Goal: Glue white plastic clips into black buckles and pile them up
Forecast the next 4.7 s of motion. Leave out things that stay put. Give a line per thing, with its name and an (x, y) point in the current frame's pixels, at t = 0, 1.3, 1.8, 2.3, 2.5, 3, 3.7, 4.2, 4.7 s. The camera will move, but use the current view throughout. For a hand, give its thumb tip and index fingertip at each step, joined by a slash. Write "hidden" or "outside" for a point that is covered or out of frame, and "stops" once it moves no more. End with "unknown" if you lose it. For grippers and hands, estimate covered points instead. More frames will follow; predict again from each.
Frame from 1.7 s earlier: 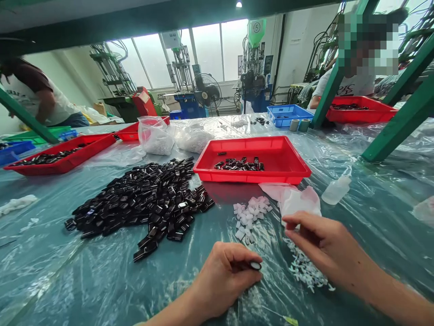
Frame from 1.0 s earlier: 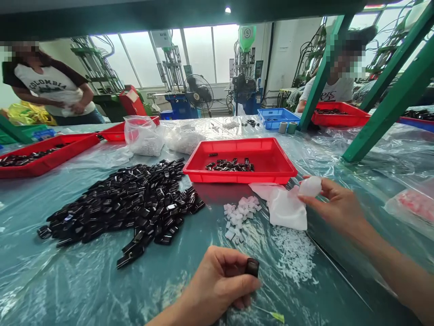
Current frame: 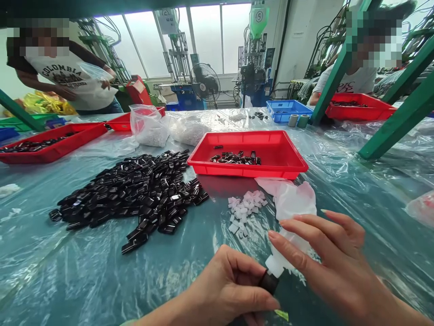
translucent white glue bottle: (288, 250) (291, 250) (291, 252) (293, 253) (293, 252) (290, 249) (296, 250) (300, 219) (319, 189)
black plastic buckle: (269, 283) (271, 284) (272, 287) (271, 286) (270, 285) (270, 284) (271, 283) (267, 281) (261, 274)
left hand: (284, 305)/(266, 306) (283, 304)/(270, 313) (285, 307)/(272, 310) (282, 309)/(271, 311) (281, 303)/(272, 308) (283, 307)/(271, 313) (283, 305)/(272, 311) (282, 303)/(278, 289) (270, 289)/(274, 280)
right hand: (300, 246)/(274, 240) (300, 258)/(276, 246) (300, 252)/(275, 243) (298, 253)/(277, 248) (300, 259)/(277, 249) (297, 257)/(273, 244) (301, 248)/(277, 246) (297, 221)/(289, 204) (312, 185)/(312, 185)

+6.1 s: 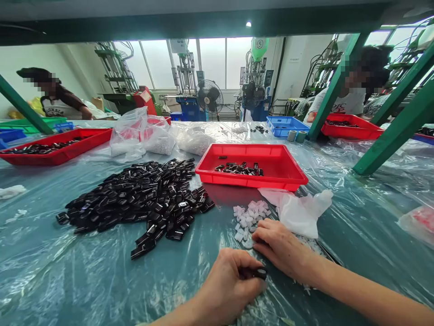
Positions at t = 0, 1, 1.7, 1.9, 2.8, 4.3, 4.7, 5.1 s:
small white plastic clip: hidden (266, 249) (264, 266) (264, 266) hidden hidden hidden hidden
left hand: (266, 285)/(267, 284) (268, 284)/(271, 290) (273, 277)/(273, 293) (274, 277)/(272, 294) (268, 279)/(268, 291) (275, 274)/(274, 290) (271, 276)/(270, 296) (273, 272)/(266, 287)
right hand: (258, 242)/(258, 248) (273, 254)/(266, 265) (276, 271)/(265, 278) (276, 271)/(267, 278) (284, 239)/(287, 252) (275, 269)/(263, 268) (277, 269)/(264, 267) (275, 269)/(261, 256)

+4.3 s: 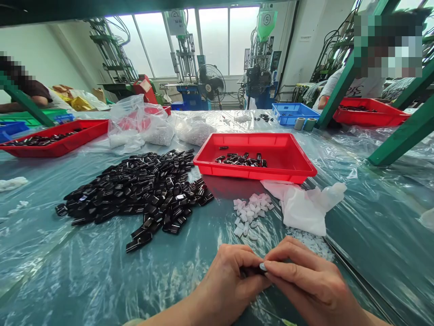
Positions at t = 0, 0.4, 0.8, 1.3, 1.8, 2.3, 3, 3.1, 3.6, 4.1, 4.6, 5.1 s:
black plastic buckle: (257, 270) (257, 270) (257, 266) (265, 271) (265, 272) (266, 274) (241, 162) (246, 156) hidden hidden hidden hidden
black plastic buckle: hidden hidden hidden hidden hidden hidden hidden hidden (207, 197) (241, 218) (254, 239) (255, 241)
left hand: (274, 275)/(274, 291) (270, 275)/(268, 297) (272, 272)/(264, 288) (265, 248)/(267, 281) (263, 245)/(281, 275) (268, 252)/(282, 287) (251, 161)/(248, 169) (253, 153)/(249, 158) (216, 198)/(213, 196) (248, 216)/(249, 225) (243, 215)/(267, 240) (265, 243)/(267, 247)
right hand: (275, 270)/(261, 271) (277, 271)/(262, 269) (275, 270)/(260, 257) (270, 288)/(260, 239) (264, 290)/(270, 232) (268, 288)/(275, 229) (272, 288)/(252, 261) (272, 290)/(253, 264) (272, 289)/(257, 285) (276, 271)/(261, 252) (272, 265)/(263, 249) (329, 204)/(338, 180)

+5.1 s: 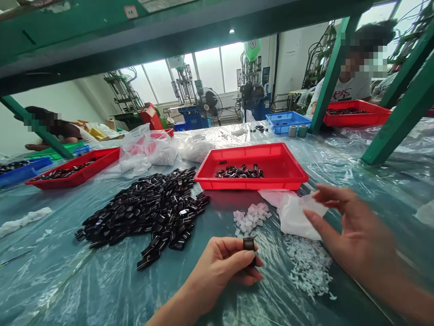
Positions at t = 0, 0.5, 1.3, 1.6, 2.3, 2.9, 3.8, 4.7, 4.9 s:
translucent white glue bottle: (319, 203) (320, 197) (289, 244) (288, 247) (292, 252) (291, 251) (293, 252) stops
black plastic buckle: (249, 249) (254, 253) (275, 280) (277, 282) (276, 285) (280, 289) stops
left hand: (256, 250)/(261, 255) (264, 257)/(267, 261) (287, 293)/(291, 308) (288, 298)/(291, 315) (287, 299)/(290, 317) (289, 303)/(291, 321) (285, 300)/(289, 317) (288, 303)/(291, 321) (285, 300)/(291, 318)
right hand: (311, 210)/(316, 187) (311, 202)/(307, 196) (299, 238)/(274, 232) (297, 246)/(271, 237) (302, 247)/(276, 246) (300, 252)/(273, 246) (298, 252)/(275, 247) (295, 249)/(275, 246) (299, 250)/(276, 247)

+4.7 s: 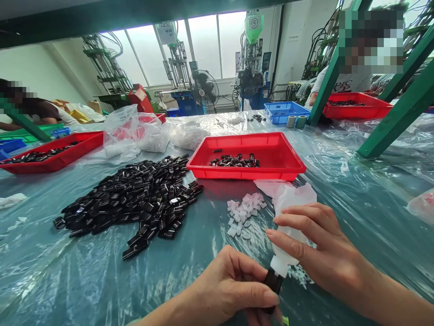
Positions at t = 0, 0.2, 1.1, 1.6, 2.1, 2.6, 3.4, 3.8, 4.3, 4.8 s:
translucent white glue bottle: (290, 246) (291, 246) (330, 182) (329, 186) stops
black plastic buckle: (273, 282) (272, 281) (260, 260) (256, 259) (255, 257) (258, 261) (261, 265) (259, 264) (260, 268) (256, 259)
small white plastic clip: hidden hidden hidden hidden hidden (259, 229) (260, 256) (257, 255) hidden hidden
left hand: (283, 297)/(285, 313) (279, 293)/(284, 310) (275, 275)/(271, 271) (275, 274)/(263, 272) (269, 272)/(264, 273) (273, 275)/(266, 278) (276, 278)/(276, 281) (272, 280)/(271, 285) (268, 284)/(270, 293) (263, 254)/(265, 270)
right hand: (292, 241)/(271, 238) (296, 242)/(271, 239) (327, 177)/(324, 182) (272, 226)/(258, 226) (263, 238)/(257, 247) (265, 230)/(258, 234) (268, 259)/(259, 267) (264, 259)/(258, 273) (264, 263)/(256, 275) (284, 253)/(289, 269)

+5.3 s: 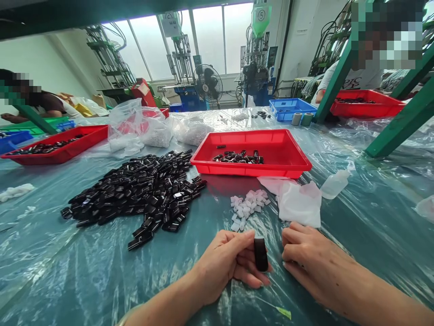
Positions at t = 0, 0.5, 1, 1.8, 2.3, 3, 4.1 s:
black plastic buckle: (260, 254) (269, 266) (269, 268) (269, 270) (264, 254) (251, 239) hidden
small white plastic clip: hidden (276, 255) (272, 263) (271, 265) hidden hidden hidden
left hand: (260, 230)/(271, 261) (277, 282)/(276, 287) (275, 284)/(277, 290) (272, 285)/(282, 291) (275, 255)/(279, 271) (264, 236)/(263, 245) (123, 240)/(119, 229)
right hand: (287, 255)/(294, 275) (276, 254)/(284, 266) (271, 260)/(280, 267) (270, 268)/(273, 262) (273, 231)/(265, 241) (271, 229)/(259, 234) (266, 255)/(258, 251)

